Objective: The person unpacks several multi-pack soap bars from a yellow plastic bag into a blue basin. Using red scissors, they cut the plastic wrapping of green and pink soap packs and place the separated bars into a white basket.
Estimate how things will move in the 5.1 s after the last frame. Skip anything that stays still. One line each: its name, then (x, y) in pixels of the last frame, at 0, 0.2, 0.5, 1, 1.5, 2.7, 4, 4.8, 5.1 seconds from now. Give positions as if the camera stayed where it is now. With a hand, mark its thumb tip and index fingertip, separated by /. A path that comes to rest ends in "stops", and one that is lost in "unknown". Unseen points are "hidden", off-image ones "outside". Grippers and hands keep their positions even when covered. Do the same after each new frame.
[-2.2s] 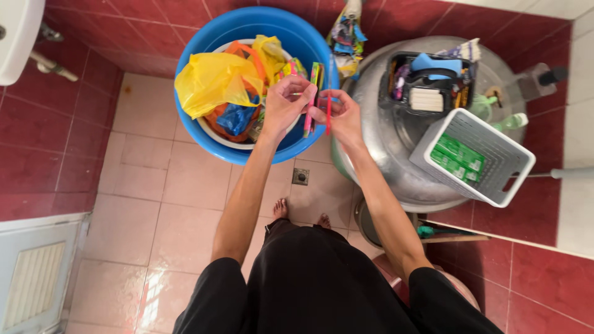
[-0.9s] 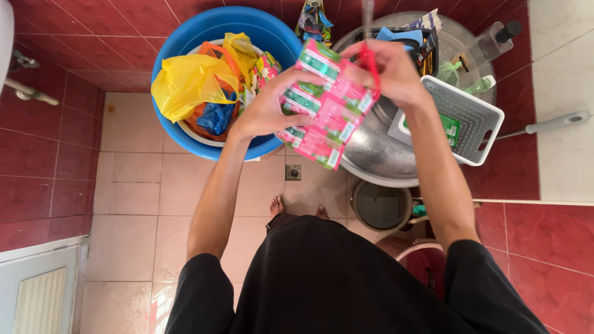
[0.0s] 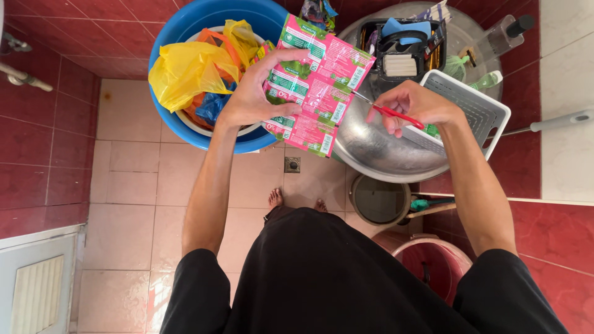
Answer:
red-handled scissors: (382, 109) (381, 110) (379, 109) (378, 111) (379, 110) (376, 110) (364, 104) (354, 103) (354, 102)
short pink sachet strip: (316, 87) (315, 88) (316, 88) (315, 90) (314, 90) (327, 100) (332, 103) (335, 110) (337, 110)
left hand: (301, 114)/(305, 56) (300, 115)/(304, 57) (301, 115)/(305, 57) (300, 117)/(304, 59) (300, 118)/(304, 59) (315, 125)/(320, 69) (321, 111)/(324, 70) (334, 120)/(332, 61) (336, 121)/(333, 62)
right hand: (392, 129)/(371, 120) (385, 126)/(369, 119) (384, 126)/(368, 120) (384, 128)/(366, 121) (396, 127)/(374, 120) (388, 125)/(374, 122) (367, 119)/(363, 117) (358, 117)/(357, 114) (355, 117)/(352, 114)

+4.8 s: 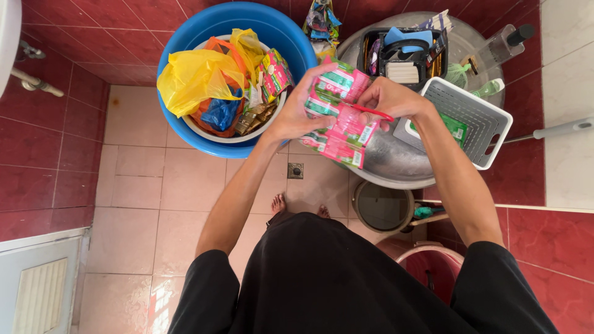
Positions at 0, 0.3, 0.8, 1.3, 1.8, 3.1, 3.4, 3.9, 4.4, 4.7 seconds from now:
red-handled scissors: (356, 107) (356, 105) (353, 106) (353, 108) (347, 110) (513, 114) (486, 115) (404, 77) (383, 76) (393, 121)
short pink sachet strip: (338, 113) (340, 113) (343, 115) (342, 116) (341, 120) (419, 125) (402, 117) (344, 90) (319, 86) (314, 80)
single pink sachet: hidden hidden hidden hidden hidden (483, 112) (469, 129) (437, 133) stops
left hand: (336, 123)/(334, 66) (339, 124)/(335, 66) (343, 126)/(334, 64) (343, 124)/(333, 66) (341, 122)/(337, 75) (419, 122)/(414, 78) (396, 114)/(390, 70) (329, 97)/(319, 52) (312, 103)/(312, 61) (303, 99)/(310, 48)
right hand: (360, 121)/(359, 118) (357, 120)/(354, 117) (355, 119)/(350, 116) (353, 121)/(352, 123) (348, 122)/(346, 121) (484, 121)/(495, 113) (464, 116)/(474, 109) (376, 84)/(393, 81) (364, 88)/(367, 82) (393, 137)/(381, 133)

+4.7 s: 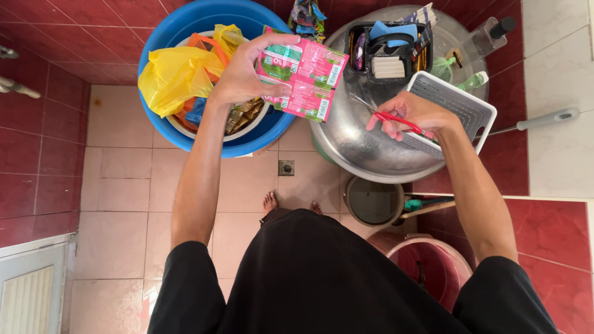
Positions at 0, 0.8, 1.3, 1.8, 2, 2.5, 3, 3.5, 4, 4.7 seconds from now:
red-handled scissors: (382, 115) (373, 110) (372, 110) (370, 108) (371, 109) (366, 109) (360, 111) (349, 113) (347, 110) (341, 112)
short pink sachet strip: (302, 75) (315, 79) (314, 79) (310, 79) (310, 81) (314, 87) (318, 93) (319, 99) (319, 98) (323, 104)
left hand: (292, 94)/(296, 42) (302, 96)/(311, 44) (303, 96)/(311, 45) (301, 96)/(308, 45) (302, 99)/(309, 48) (307, 102)/(312, 52) (312, 107)/(316, 57) (315, 111)/(317, 62) (315, 110)/(316, 60) (322, 116)/(321, 66)
right hand: (383, 130)/(371, 127) (373, 129)/(360, 121) (372, 127)/(359, 120) (373, 125)/(365, 120) (374, 125)/(366, 121) (367, 126)/(365, 123) (360, 126)/(359, 125) (350, 128)/(351, 126) (347, 124)/(352, 120) (343, 128)/(346, 122)

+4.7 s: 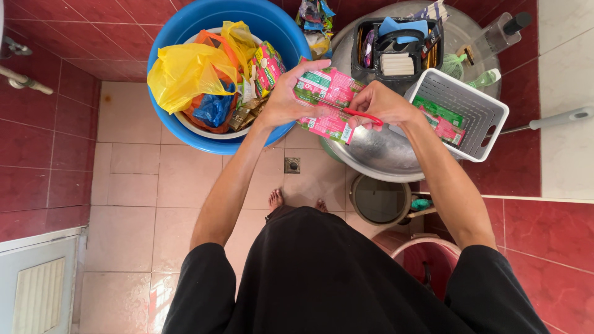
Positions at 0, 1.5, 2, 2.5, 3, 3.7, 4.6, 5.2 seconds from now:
red-handled scissors: (347, 110) (335, 112) (376, 95) (491, 111) (394, 92) (292, 79) (291, 68) (334, 7)
short pink sachet strip: (329, 102) (333, 113) (356, 125) (427, 135) (254, 96) hidden hidden hidden
single pink sachet: hidden hidden hidden (445, 108) (440, 123) stops
long pink Palmolive sachet strip: (268, 65) (268, 65) (268, 65) (268, 65) (268, 65) (260, 59) (257, 48) (255, 32)
white tape strip: hidden hidden hidden hidden hidden hidden (245, 64) (267, 75)
left hand: (327, 114)/(327, 64) (328, 124)/(334, 72) (346, 124)/(355, 74) (422, 127)/(435, 69) (236, 96)/(234, 93) (269, 63)/(253, 43) (260, 34)/(253, 30) (223, 18)/outside
right hand: (348, 126)/(352, 121) (339, 127)/(336, 122) (370, 112)/(369, 100) (467, 120)/(477, 109) (379, 96)/(382, 82) (284, 87)/(289, 80) (276, 73)/(291, 62) (295, 19)/(316, 4)

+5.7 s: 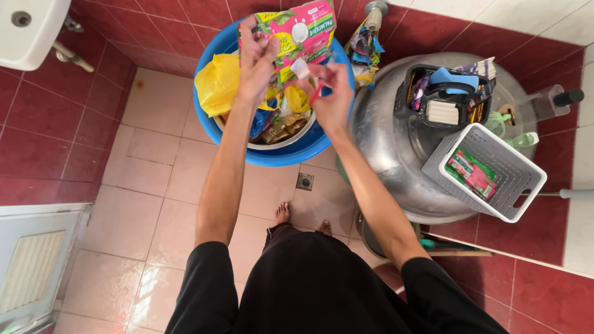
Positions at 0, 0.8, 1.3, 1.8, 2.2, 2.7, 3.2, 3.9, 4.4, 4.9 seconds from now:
red-handled scissors: (321, 82) (326, 82) (340, 78) (309, 67) (331, 52) (385, 98) (431, 138) (447, 158) (439, 159) (439, 160)
long pink Palmolive sachet strip: (295, 42) (257, 67) (206, 51) (219, 54) (264, 78) (322, 117) (375, 123) (358, 124) (371, 138) (377, 136)
white tape strip: (301, 69) (307, 91) (318, 104) (287, 87) hidden hidden hidden hidden hidden hidden
left hand: (279, 38)/(265, 14) (226, 35)/(219, 15) (163, 23)/(159, 6) (179, 11)/outside (239, 51)/(232, 25) (310, 104)/(287, 58) (362, 126)/(370, 87) (348, 129)/(362, 65) (361, 135)/(377, 74) (366, 136)/(384, 76)
right hand: (304, 77)/(327, 67) (304, 84)/(322, 75) (315, 101)/(329, 90) (294, 74)/(310, 70) (322, 36)/(319, 53) (343, 104)/(370, 100) (384, 149)/(414, 142) (449, 176)/(428, 161) (436, 176)/(421, 169) (438, 180)/(421, 169)

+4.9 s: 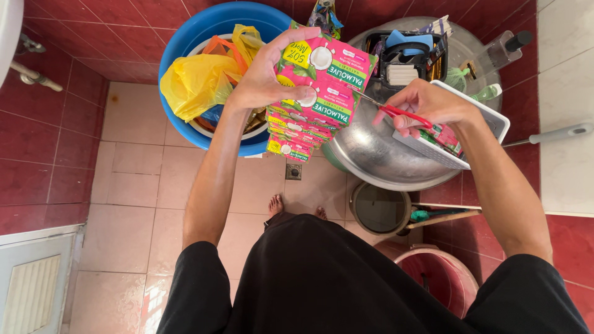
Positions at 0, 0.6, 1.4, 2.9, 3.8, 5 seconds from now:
red-handled scissors: (392, 109) (392, 110) (388, 113) (374, 115) (364, 113) (359, 119)
long pink Palmolive sachet strip: (318, 91) (321, 93) (324, 100) (335, 114) (340, 122) (348, 131)
left hand: (315, 96)/(318, 34) (314, 97)/(320, 37) (322, 103)/(325, 46) (339, 117)/(338, 64) (348, 125)/(347, 75) (347, 134)/(355, 80)
right hand: (392, 127)/(379, 123) (406, 128)/(385, 123) (404, 129)/(384, 127) (372, 131)/(369, 128) (365, 128)/(362, 125) (363, 135)/(360, 133)

